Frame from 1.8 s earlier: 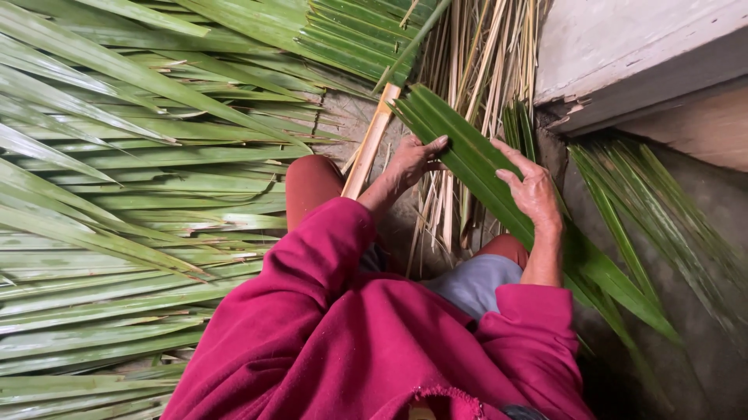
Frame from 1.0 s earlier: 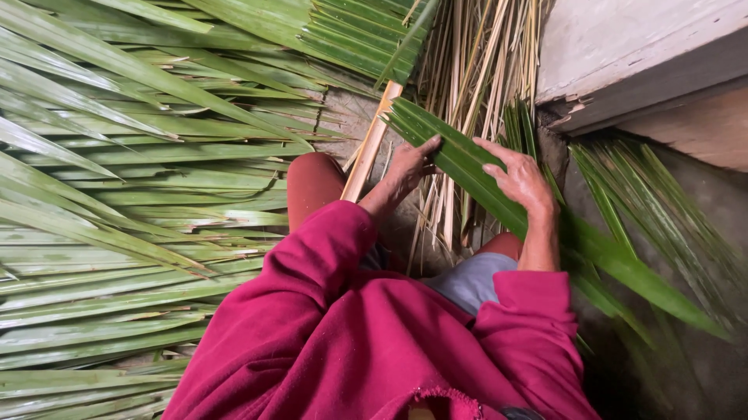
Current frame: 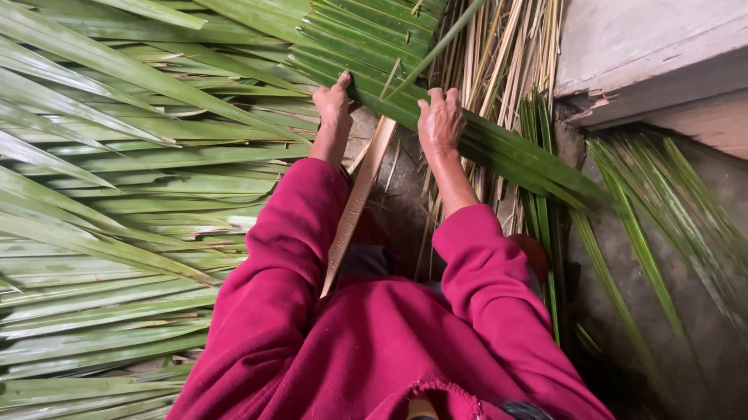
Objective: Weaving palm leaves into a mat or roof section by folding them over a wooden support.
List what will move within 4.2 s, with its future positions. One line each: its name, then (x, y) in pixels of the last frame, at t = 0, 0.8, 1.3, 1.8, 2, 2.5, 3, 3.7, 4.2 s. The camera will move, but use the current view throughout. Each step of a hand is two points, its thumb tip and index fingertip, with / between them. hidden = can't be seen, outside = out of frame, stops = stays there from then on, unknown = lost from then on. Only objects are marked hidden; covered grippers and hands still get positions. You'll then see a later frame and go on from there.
stacked green palm leaves: (456, 131) (450, 137) (446, 136) (447, 132) (448, 134) (450, 140) (449, 145) (452, 150) (455, 150)
left hand: (344, 73)/(341, 84) (342, 78)/(340, 86) (340, 75)/(341, 83) (382, 89)/(375, 96) (384, 95)/(373, 100) (384, 96)/(371, 102) (387, 93)/(372, 95) (389, 92)/(376, 92) (381, 91)/(373, 96)
right hand: (423, 102)/(429, 96) (403, 100)/(419, 108) (394, 95)/(415, 108) (392, 91)/(412, 107) (393, 92)/(412, 107) (393, 95)/(412, 108) stops

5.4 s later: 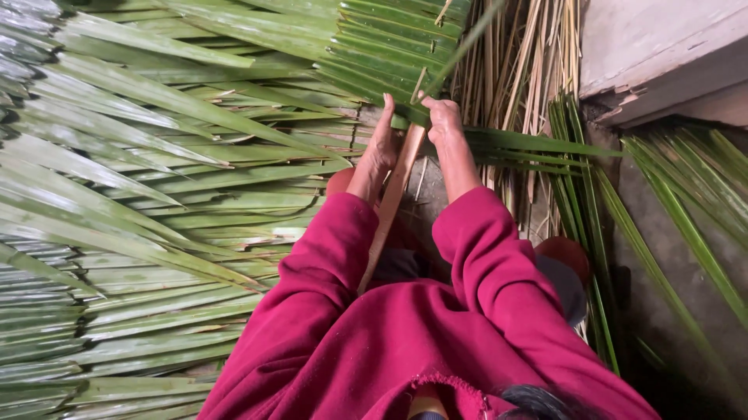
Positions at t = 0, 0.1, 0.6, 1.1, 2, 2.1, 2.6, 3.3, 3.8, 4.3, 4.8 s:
stacked green palm leaves: (470, 140) (468, 141) (350, 102) (341, 101) (361, 102) (361, 102) (364, 110) (365, 108) (363, 92) (360, 94) (367, 87)
left hand: (385, 91)/(406, 121) (386, 93)/(394, 112) (349, 83)/(339, 84) (368, 89)/(359, 109) (348, 79)/(345, 101) (342, 77)/(347, 93) (343, 92)/(344, 112) (345, 88)/(348, 110) (344, 69)/(347, 93) (341, 67)/(343, 92) (343, 55)/(346, 73)
right hand: (420, 95)/(424, 104) (421, 98)/(424, 106) (421, 109)/(425, 114) (413, 112)/(420, 115) (415, 111)/(419, 112) (416, 112)/(418, 113) (435, 110)/(440, 110) (437, 109)/(443, 103) (437, 99)/(444, 96) (426, 84)/(431, 89) (428, 83)/(426, 87)

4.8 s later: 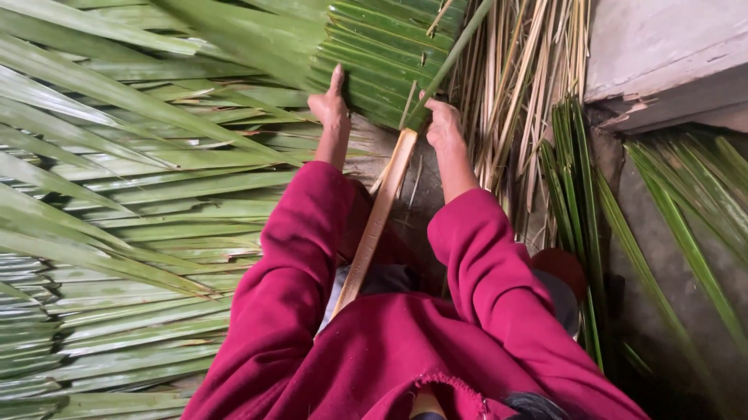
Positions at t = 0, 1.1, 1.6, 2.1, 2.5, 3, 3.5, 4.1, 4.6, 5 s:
woven palm panel on wooden slat: (390, 58) (385, 58) (377, 40) (379, 9) (369, 47) (375, 58) (372, 60) (374, 55) (372, 50) (374, 46)
long thin stitching strip: (456, 51) (456, 51) (456, 51) (492, 12) (487, 148) (356, 256) (425, 284) (411, 219) (375, 262) (394, 168)
left hand: (338, 69)/(342, 86) (401, 88)/(393, 107) (391, 98)/(393, 102) (397, 96)/(401, 104) (392, 97)/(395, 103) (396, 97)/(399, 107) (395, 99)/(398, 102) (395, 97)/(398, 107) (395, 92)/(394, 99) (395, 81)/(390, 97)
right hand: (423, 95)/(421, 99) (414, 93)/(423, 98) (445, 63)/(465, 43) (440, 19)/(437, 19) (444, 58)/(442, 61) (425, 81)/(428, 78) (420, 81)/(425, 79) (416, 85)/(418, 86) (424, 84)/(433, 78) (442, 113)/(451, 109)

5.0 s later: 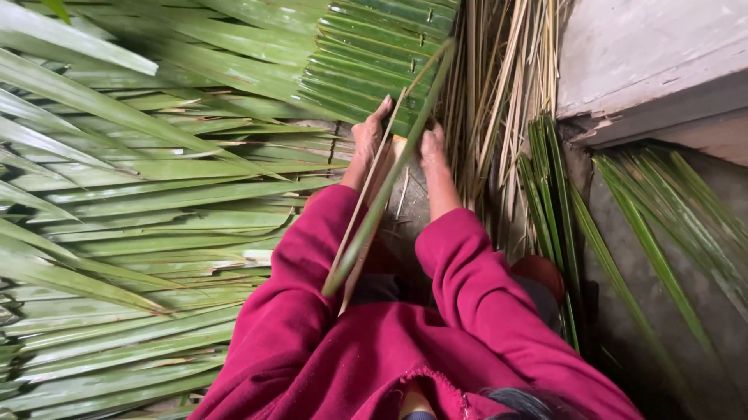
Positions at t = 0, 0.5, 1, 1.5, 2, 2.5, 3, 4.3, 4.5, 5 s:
long thin stitching strip: (392, 177) (374, 197) (370, 245) (399, 206) (387, 185) (389, 186) (392, 187) (417, 70) (400, 76) (431, 105)
left hand: (388, 95)/(383, 110) (389, 93)/(383, 107) (386, 96)/(382, 110) (384, 96)/(379, 110) (384, 98)/(379, 113) (385, 99)/(379, 114) (384, 103)/(376, 116) (386, 112)/(377, 124) stops
right hand: (429, 126)/(438, 122) (416, 135)/(417, 128) (417, 128)/(419, 125) (407, 130)/(411, 127) (472, 159)/(477, 154) (470, 167)/(475, 158) (398, 127)/(404, 115) (407, 110)/(408, 113) (455, 88)/(454, 86) (468, 65)/(462, 57)

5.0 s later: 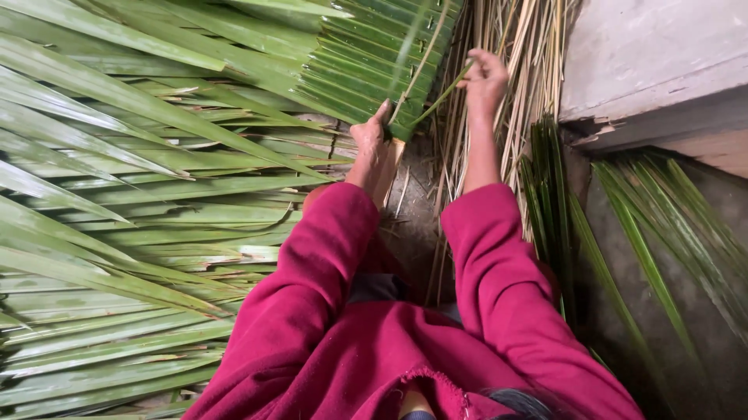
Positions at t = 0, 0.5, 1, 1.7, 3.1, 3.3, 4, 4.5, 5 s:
long thin stitching strip: (442, 96) (428, 62) (358, 64) (414, 56) (412, 64) (414, 64) stops
left hand: (386, 106)/(385, 113) (385, 107)/(385, 112) (391, 113)/(387, 110) (392, 107)/(385, 122) (390, 121)/(382, 115) (388, 109)/(381, 120) (390, 104)/(386, 119) stops
right hand: (475, 59)/(470, 51) (412, 67)/(414, 62) (410, 72)/(409, 71) (393, 123)/(398, 120) (377, 131)/(385, 124) (385, 120)/(392, 126) (381, 129)/(385, 128) stops

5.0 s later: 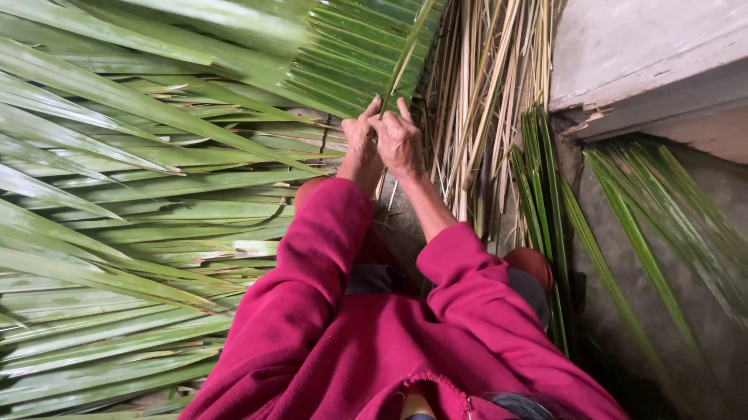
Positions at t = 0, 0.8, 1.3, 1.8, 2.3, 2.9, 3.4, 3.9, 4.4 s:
long thin stitching strip: (409, 49) (408, 48) (410, 46) (417, 46) (390, 64) (435, 49) (512, 113) (475, 74) (468, 74)
right hand: (369, 117)/(379, 120) (374, 111)/(377, 116) (370, 122)/(373, 118) (372, 121)/(377, 115) (375, 116)/(378, 114) (376, 117)/(378, 119) (379, 122)/(376, 122) (370, 131)/(368, 132) (368, 139)/(367, 140)

